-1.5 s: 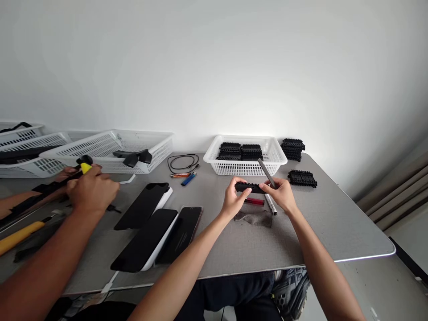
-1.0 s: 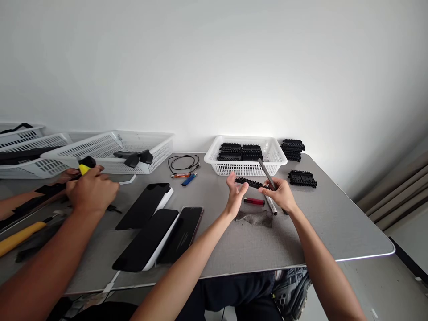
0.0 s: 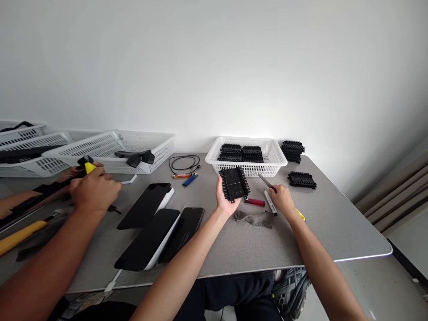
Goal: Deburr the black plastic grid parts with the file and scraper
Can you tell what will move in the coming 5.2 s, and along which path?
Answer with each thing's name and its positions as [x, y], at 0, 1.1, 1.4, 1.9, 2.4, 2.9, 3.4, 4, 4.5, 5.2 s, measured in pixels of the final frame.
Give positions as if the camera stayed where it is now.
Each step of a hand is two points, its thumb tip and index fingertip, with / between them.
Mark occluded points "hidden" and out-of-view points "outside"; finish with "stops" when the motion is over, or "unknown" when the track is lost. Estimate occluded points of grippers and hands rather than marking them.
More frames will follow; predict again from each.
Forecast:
black plastic grid part: [234, 183] [234, 182] [235, 182] [237, 184] [242, 165] [250, 147] [239, 144] [236, 144] [229, 141] [249, 148]
file with yellow-black handle: [276, 191] [283, 202] stops
grey cloth scrap: [254, 218] [260, 214] [264, 203] [269, 198] [272, 136] [269, 130] [250, 137] [273, 138] [246, 143] [260, 131]
left hand: [220, 175]/[235, 172] [221, 175]/[235, 172] [222, 174]/[237, 172] [224, 175]/[238, 173] [229, 156]/[242, 157] [233, 131]/[250, 133] [224, 127]/[243, 131] [220, 126]/[237, 131] [213, 125]/[233, 127] [243, 135]/[252, 135]
right hand: [271, 189]/[270, 194] [250, 209]/[246, 210] [257, 193]/[252, 193] [264, 181]/[261, 180] [275, 135]/[271, 126] [273, 139]/[269, 125] [258, 151]/[250, 135] [276, 137]/[273, 123] [251, 158]/[241, 142] [261, 147]/[255, 133]

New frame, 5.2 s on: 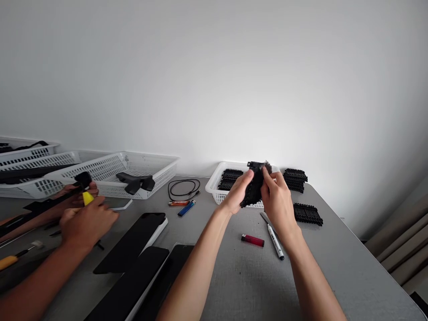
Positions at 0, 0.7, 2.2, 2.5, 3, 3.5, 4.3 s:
black plastic grid part: [254, 183] [240, 174] [243, 176] [244, 177] [251, 186] [251, 177] [248, 179]
grey cloth scrap: [266, 169] [247, 185] [245, 188] [245, 194] [259, 180] [248, 181] [246, 198]
left hand: [249, 170]/[258, 168] [227, 159]/[246, 160] [227, 161]/[248, 163] [230, 162]/[250, 165] [246, 168]/[262, 172] [237, 164]/[255, 176] [232, 163]/[251, 168]
right hand: [267, 183]/[260, 167] [252, 196]/[244, 184] [250, 203]/[244, 188] [253, 199]/[247, 205] [264, 183]/[258, 166] [252, 195]/[243, 180] [256, 195]/[243, 200]

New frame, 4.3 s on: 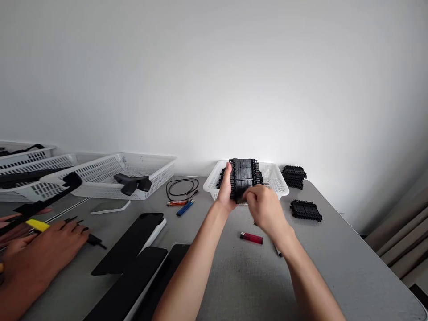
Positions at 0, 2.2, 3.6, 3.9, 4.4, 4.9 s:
black plastic grid part: [245, 177] [238, 175] [245, 182] [233, 176] [245, 183] [250, 187]
grey cloth scrap: [243, 197] [234, 196] [261, 170] [251, 182] [272, 185] [256, 172]
left hand: [228, 162]/[248, 166] [231, 161]/[244, 163] [247, 168]/[247, 167] [235, 163]/[234, 165] [245, 168]/[246, 167] [251, 168]/[254, 170]
right hand: [253, 193]/[240, 198] [248, 200]/[232, 198] [264, 179]/[256, 169] [257, 190]/[245, 185] [279, 174]/[273, 161] [262, 178]/[253, 170]

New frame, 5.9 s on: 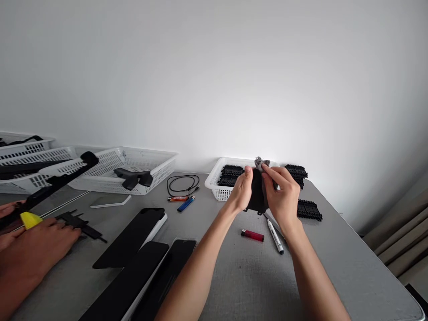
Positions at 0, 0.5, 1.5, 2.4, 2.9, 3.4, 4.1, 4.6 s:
black plastic grid part: [257, 190] [246, 174] [255, 162] [254, 181] [246, 176] [245, 176] [245, 169] [257, 161]
grey cloth scrap: [261, 167] [238, 196] [274, 175] [270, 172] [267, 181] [273, 209] [241, 267] [241, 267]
left hand: [250, 166]/[266, 172] [215, 155]/[244, 157] [253, 176]/[241, 154] [260, 172]/[255, 164] [250, 167]/[246, 162] [249, 166]/[243, 161] [236, 177]/[235, 183] [242, 163]/[246, 152]
right hand: [269, 175]/[260, 165] [250, 196]/[234, 201] [278, 169]/[278, 168] [274, 172]/[266, 162] [266, 183]/[254, 175] [266, 186]/[260, 194] [269, 170]/[256, 174] [268, 172]/[266, 163]

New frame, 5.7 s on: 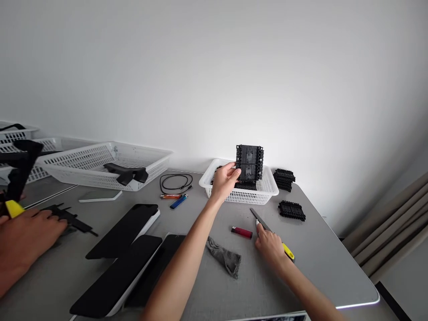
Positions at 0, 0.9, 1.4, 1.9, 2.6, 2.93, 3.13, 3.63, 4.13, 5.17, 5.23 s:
black plastic grid part: [249, 163] [247, 209] [246, 210] [247, 211] [245, 212] [246, 212] [246, 212] [247, 213] [248, 214] [235, 203] [233, 203]
white marker pen: [259, 226] [278, 219] [261, 220] [257, 221] [261, 220] [259, 228] [258, 227] [259, 223] [258, 219] [255, 213] [254, 213]
left hand: [245, 171]/[240, 164] [242, 215]/[239, 209] [241, 217]/[239, 211] stops
right hand: [262, 240]/[258, 229] [271, 213]/[271, 209] [255, 217]/[255, 221] [251, 218]/[253, 224] [258, 217]/[251, 215] [250, 224]/[250, 223] [251, 224]/[249, 222] [253, 222]/[251, 217] [255, 221]/[251, 210] [253, 222]/[248, 213] [254, 223]/[248, 213]

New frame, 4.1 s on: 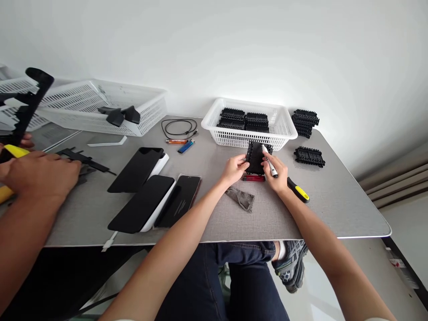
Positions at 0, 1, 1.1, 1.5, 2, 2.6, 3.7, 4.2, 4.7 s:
black plastic grid part: [258, 158] [243, 146] [240, 147] [240, 151] [249, 166] [261, 114] [256, 117] stops
white marker pen: [270, 161] [266, 157] [265, 157] [260, 169] stops
left hand: [252, 164]/[251, 157] [237, 153]/[234, 149] [235, 152]/[232, 148] [229, 151]/[230, 148] [239, 154]/[240, 153] [250, 117]/[249, 110] [254, 121]/[260, 116] unknown
right hand: [266, 164]/[262, 153] [264, 165]/[258, 157] [265, 166]/[258, 157] [266, 163]/[263, 154] [263, 160]/[261, 167] [274, 112]/[274, 123] [269, 128]/[268, 119] unknown

